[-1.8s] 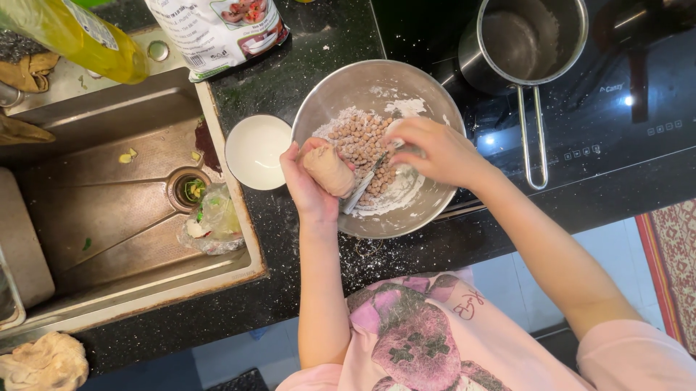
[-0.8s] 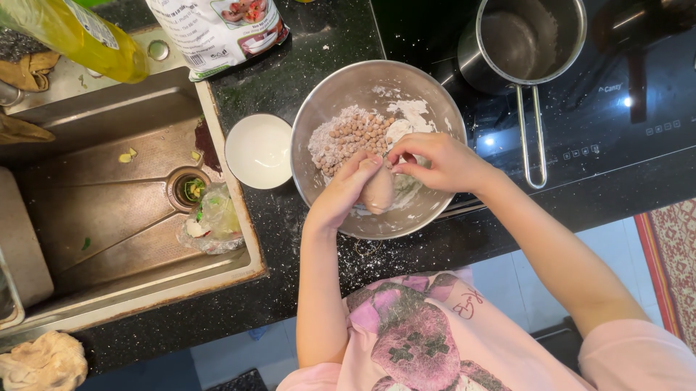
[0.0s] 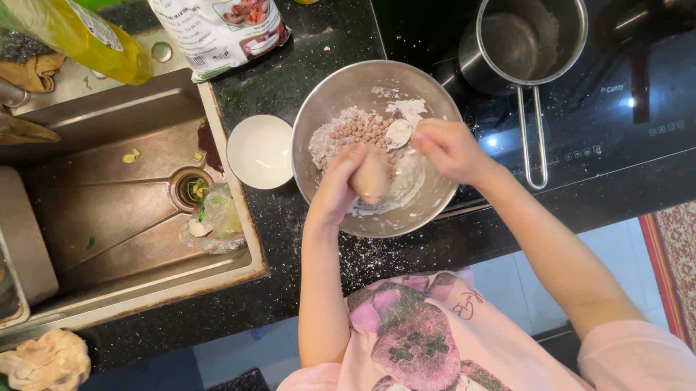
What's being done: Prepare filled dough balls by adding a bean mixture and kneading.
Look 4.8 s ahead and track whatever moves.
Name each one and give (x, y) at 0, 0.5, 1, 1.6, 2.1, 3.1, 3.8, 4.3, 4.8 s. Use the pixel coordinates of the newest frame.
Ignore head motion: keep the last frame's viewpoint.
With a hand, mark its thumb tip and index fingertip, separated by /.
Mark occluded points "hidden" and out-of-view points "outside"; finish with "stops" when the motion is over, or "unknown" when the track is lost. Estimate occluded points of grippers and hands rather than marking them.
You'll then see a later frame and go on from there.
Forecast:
tan dough lump: (370, 177) (365, 172) (352, 155) (349, 154) (349, 153) (356, 164) (381, 183) (364, 174) (341, 172)
left hand: (359, 146)/(373, 147) (354, 144)/(365, 144) (322, 135)/(345, 130) (309, 137)/(339, 130) (310, 137)/(337, 131) (323, 135)/(356, 139) (375, 151)/(386, 167) (360, 144)/(364, 151) (351, 155)/(347, 160)
right hand: (413, 146)/(416, 152) (407, 141)/(400, 140) (400, 144)/(402, 145) (397, 148)/(401, 145) (394, 151)/(398, 142) (393, 152)/(387, 124) (402, 157)/(399, 157) (390, 161)/(394, 151) (394, 153)/(395, 149)

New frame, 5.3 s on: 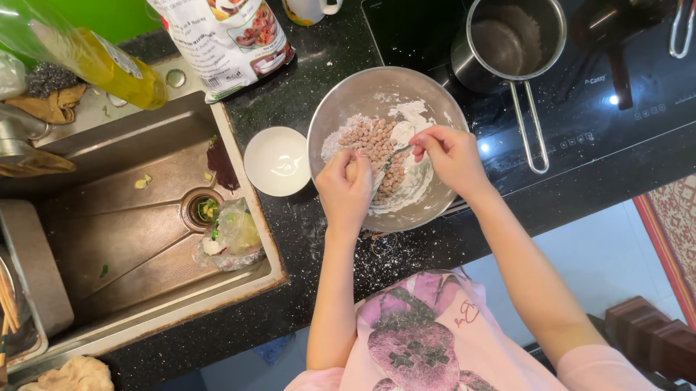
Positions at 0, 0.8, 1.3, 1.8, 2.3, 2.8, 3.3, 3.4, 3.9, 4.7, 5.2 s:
tan dough lump: (352, 172) (362, 175) (361, 175) (362, 170) (371, 175) (365, 179) stops
left hand: (360, 153)/(359, 158) (355, 149)/(359, 159) (354, 148)/(359, 157) (353, 145)/(358, 158) (355, 149)/(368, 158) (349, 150)/(362, 160) stops
right hand: (420, 142)/(413, 142) (409, 150)/(418, 150) (411, 149)/(409, 147) (394, 152)/(398, 140) (388, 156)/(386, 150) (399, 157)/(389, 142) (419, 125)/(420, 133) (412, 128)/(414, 136) (400, 143)/(408, 139) (397, 153)/(400, 147) (395, 145)/(382, 137)

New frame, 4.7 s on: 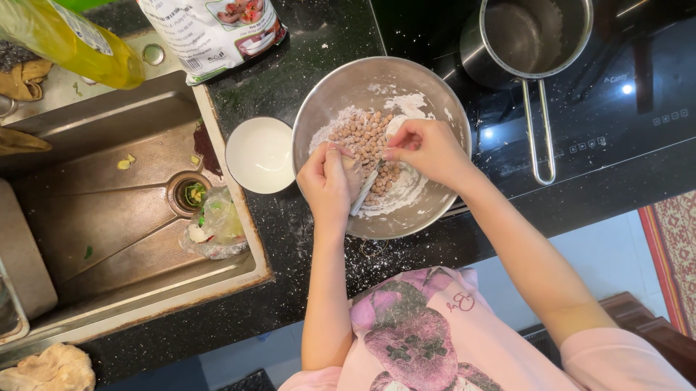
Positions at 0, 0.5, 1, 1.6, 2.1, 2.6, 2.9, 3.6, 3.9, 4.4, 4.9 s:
tan dough lump: (350, 175) (352, 178) (363, 183) (348, 188) (356, 191) (348, 193) (341, 192) (334, 184) stops
left hand: (331, 145)/(345, 156) (332, 147)/(346, 156) (349, 150)/(365, 163) (329, 150)/(350, 164) (340, 152)/(363, 169) (332, 154)/(353, 171) (326, 153)/(345, 170) (317, 148)/(335, 163) stops
right hand: (388, 154)/(392, 147) (386, 147)/(373, 137) (376, 178)/(372, 168) (410, 153)/(394, 135) (402, 145)/(403, 141) (414, 136)/(407, 142) (411, 138)/(411, 147) (404, 145)/(403, 141) (405, 145)/(408, 138) (416, 133)/(404, 111) (409, 137)/(403, 100)

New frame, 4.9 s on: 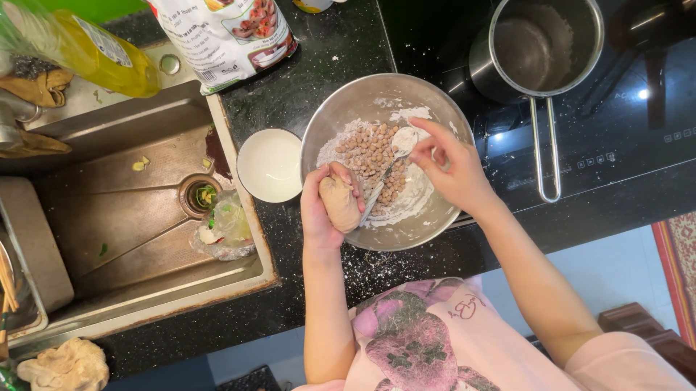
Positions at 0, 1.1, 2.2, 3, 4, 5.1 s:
tan dough lump: (339, 203) (367, 213) (332, 209) (321, 215) stops
left hand: (323, 166)/(342, 183) (345, 178)/(368, 187) (312, 174)/(334, 189) (303, 179)/(323, 198) stops
right hand: (416, 155)/(410, 120) (389, 221)/(381, 191) (425, 145)/(419, 131) (408, 166)/(415, 164) (404, 165)/(407, 165) (404, 163)/(407, 146)

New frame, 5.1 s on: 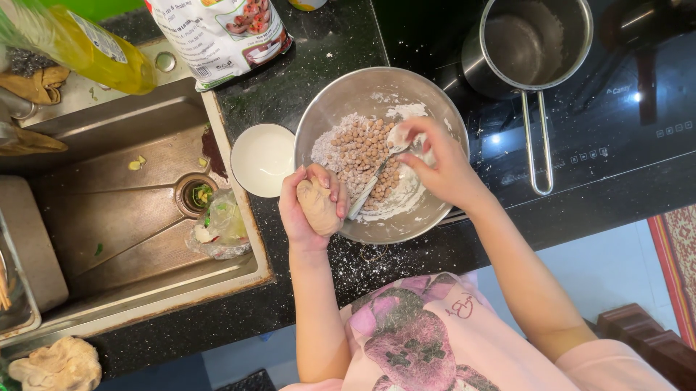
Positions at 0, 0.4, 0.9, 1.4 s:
tan dough lump: (318, 206) (336, 204) (384, 218) (383, 225)
left hand: (299, 169)/(321, 188) (317, 170)/(339, 185) (379, 187)/(383, 205) (377, 192)/(387, 202)
right hand: (401, 157)/(404, 140) (400, 165)/(395, 144) (395, 221)/(392, 201) (409, 210)/(409, 205)

